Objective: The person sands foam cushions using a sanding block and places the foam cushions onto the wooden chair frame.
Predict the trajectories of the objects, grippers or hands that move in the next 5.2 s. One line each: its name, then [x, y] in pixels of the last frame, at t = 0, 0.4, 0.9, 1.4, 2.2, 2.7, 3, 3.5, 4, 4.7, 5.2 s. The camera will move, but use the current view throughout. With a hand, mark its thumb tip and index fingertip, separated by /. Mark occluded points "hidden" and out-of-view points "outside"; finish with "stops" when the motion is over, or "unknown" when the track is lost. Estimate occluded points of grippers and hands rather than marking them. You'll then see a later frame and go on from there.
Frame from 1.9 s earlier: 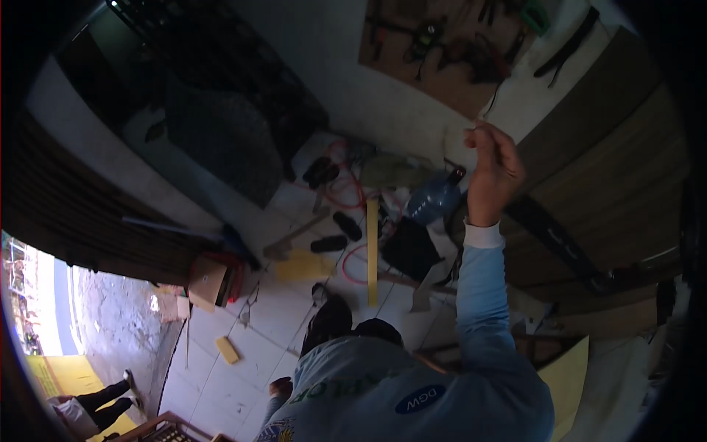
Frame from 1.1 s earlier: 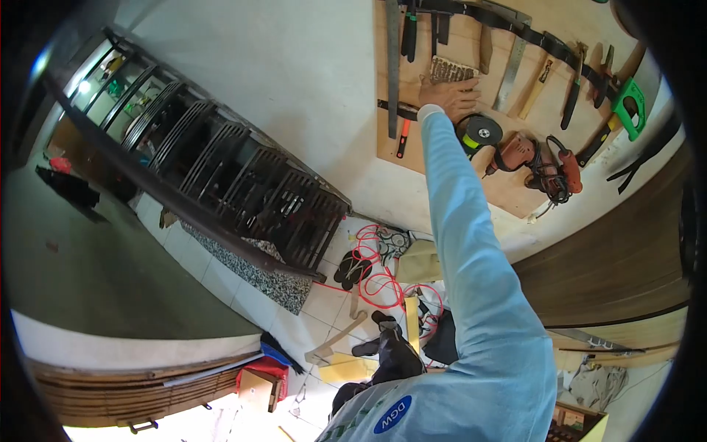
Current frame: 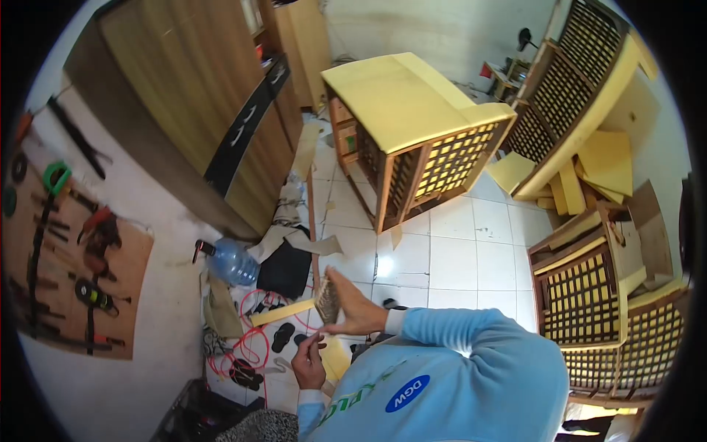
square brown sanding block: [327, 301] [447, 251] [526, 163] [525, 124] [518, 110] [496, 87] [468, 80] [436, 68] [449, 78] [458, 83] [476, 98]
left hand: [316, 342]/[315, 333] [437, 247]/[442, 239] [514, 171]/[506, 165] [508, 122]/[501, 119] [511, 117]/[510, 120] [496, 91]/[495, 96] [469, 109]/[462, 109] [470, 107]/[462, 107] [473, 108]/[465, 107] [484, 106]/[474, 109] [474, 120]/[471, 124]
right hand: [325, 327]/[333, 269] [442, 251]/[446, 226] [530, 183]/[539, 154] [534, 142]/[541, 126] [525, 113]/[524, 95] [505, 96]/[494, 83] [476, 87]/[465, 76] [440, 75]/[432, 67] [454, 86]/[446, 78] [465, 94]/[457, 87] [484, 105]/[476, 100]

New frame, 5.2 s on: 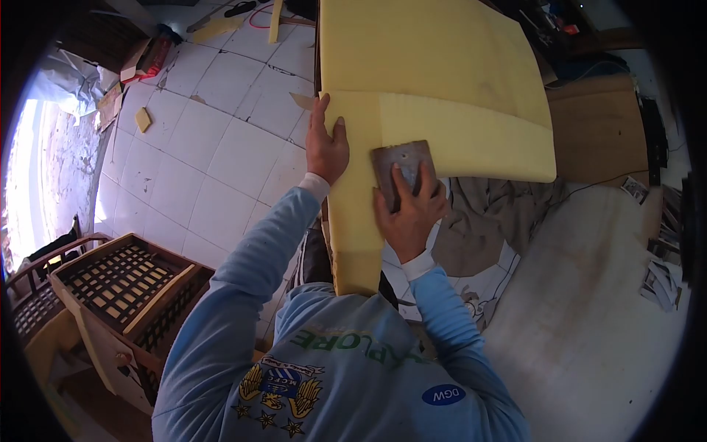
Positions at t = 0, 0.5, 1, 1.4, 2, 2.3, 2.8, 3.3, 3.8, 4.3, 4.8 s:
square brown sanding block: [404, 175] [418, 145] [410, 150] [438, 165] [513, 171] [476, 180] [512, 171] [507, 172] [520, 175] [563, 166] [561, 170]
left hand: [340, 123]/[326, 97] [336, 122]/[330, 93] [340, 121]/[330, 93] [338, 123]/[328, 97] [328, 124]/[316, 101] [323, 122]/[314, 101] [324, 117]/[313, 95] [299, 121]/[286, 101] [305, 126]/[290, 108] [409, 229]/[379, 225] [465, 153]/[428, 146]
right hand: [381, 193]/[397, 169] [391, 161]/[410, 139] [388, 169]/[425, 140] [444, 197]/[434, 163] [511, 195]/[512, 167] [474, 211]/[475, 177] [509, 197]/[512, 168] [507, 199]/[508, 167] [520, 203]/[521, 171] [565, 186]/[563, 163] [564, 184]/[561, 168]

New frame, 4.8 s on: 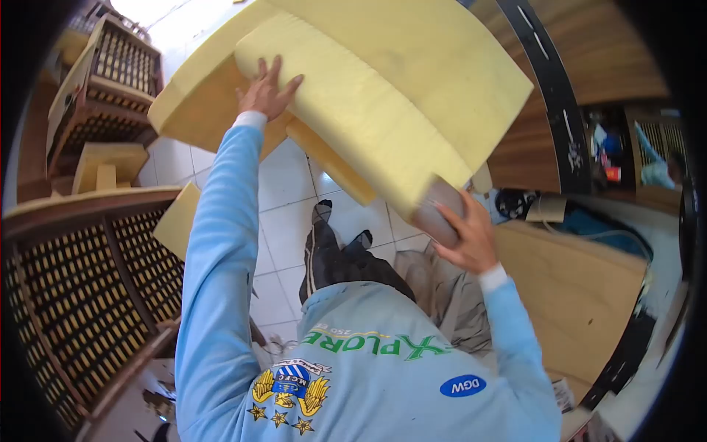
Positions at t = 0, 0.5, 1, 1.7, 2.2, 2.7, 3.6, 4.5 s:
square brown sanding block: [441, 212] [467, 219] [475, 219] [398, 173] [421, 160] [401, 147] [365, 121] [290, 60]
left hand: [303, 79]/[279, 56] [303, 77]/[279, 55] [300, 73]/[274, 53] [300, 79]/[275, 57] [296, 78]/[272, 58] [370, 186]/[360, 178] stops
right hand: [438, 243]/[439, 204] [456, 243]/[461, 205] [469, 246]/[477, 210] [409, 207]/[396, 170] [428, 195]/[415, 157] [420, 171]/[396, 147] [399, 130]/[364, 124] [300, 72]/[275, 57]

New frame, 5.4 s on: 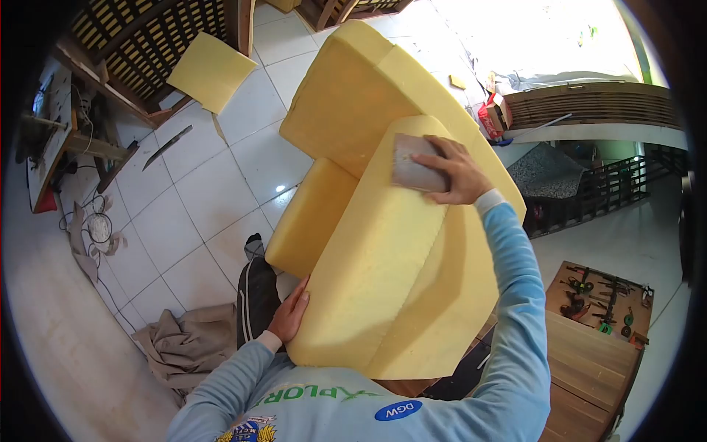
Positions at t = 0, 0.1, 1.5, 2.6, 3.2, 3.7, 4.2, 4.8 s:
square brown sanding block: [421, 162] [450, 146] [464, 127] [343, 321] [361, 302] [323, 359] [322, 391] [355, 317]
right hand: [428, 193]/[415, 155] [453, 173]/[447, 137] [454, 143]/[470, 121] [341, 352]/[339, 321] [352, 321]/[358, 302] [316, 372]/[319, 360] [318, 404]/[319, 390] [342, 333]/[354, 317]

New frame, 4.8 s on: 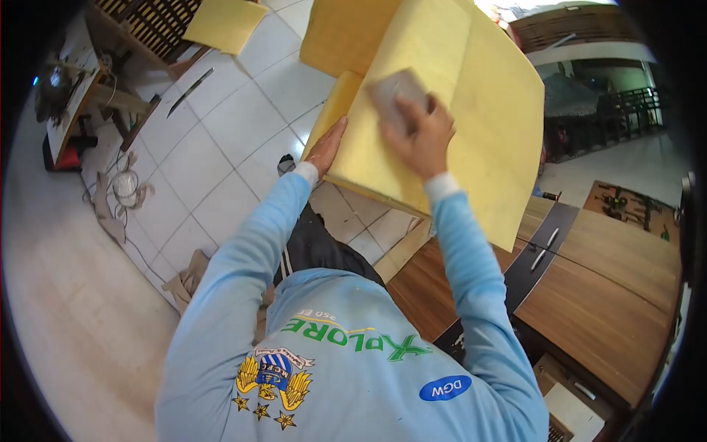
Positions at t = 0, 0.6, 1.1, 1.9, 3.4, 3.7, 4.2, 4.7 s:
square brown sanding block: [401, 102] [400, 162] [449, 44] [417, 4] outside [420, 25] [426, 25] [399, 55]
left hand: [341, 117]/[348, 122] [349, 106]/[343, 108] [380, 124]/[355, 95] [382, 122]/[355, 90] [380, 134]/[357, 98] [384, 124]/[356, 89] [383, 122]/[351, 87] [314, 92]/[343, 99]
right hand: [391, 130]/[401, 101] [408, 170]/[407, 137] [438, 70]/[449, 42] [424, 27]/[419, 1] [453, 11]/outside [421, 32]/[422, 8] [421, 36]/[421, 9] [394, 81]/[397, 49]

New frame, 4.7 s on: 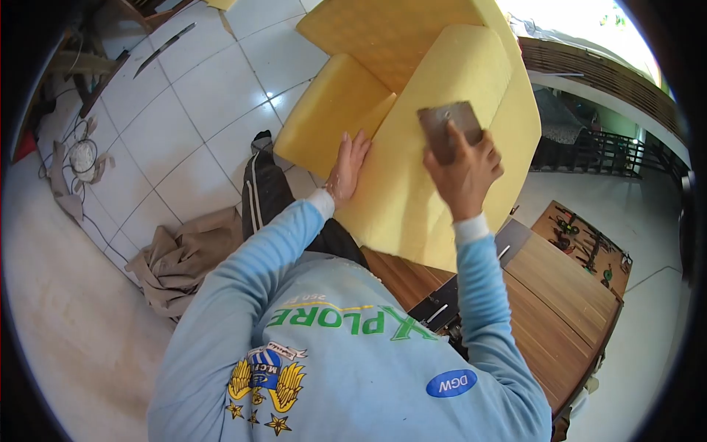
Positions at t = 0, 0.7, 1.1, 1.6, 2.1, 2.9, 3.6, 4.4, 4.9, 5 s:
square brown sanding block: [451, 131] [420, 219] [455, 140] [407, 233] [430, 270] [432, 271] [474, 111] [421, 270] [401, 236] [422, 178]
left hand: [343, 132]/[364, 131] [339, 177]/[360, 161] [348, 176]/[361, 169] [363, 176]/[367, 174] [367, 181]/[367, 174] [359, 183]/[364, 168] [370, 211]/[371, 166] outside/[507, 1] [500, 49]/[518, 61] [502, 42]/[518, 54]
right hand: [434, 155]/[451, 124] [400, 237]/[421, 216] [434, 157]/[460, 138] [386, 262]/[412, 235] [414, 295]/[435, 269] [423, 284]/[435, 266] [455, 120]/[477, 110] [401, 264]/[426, 278] [409, 199]/[392, 240] [435, 151]/[411, 178]

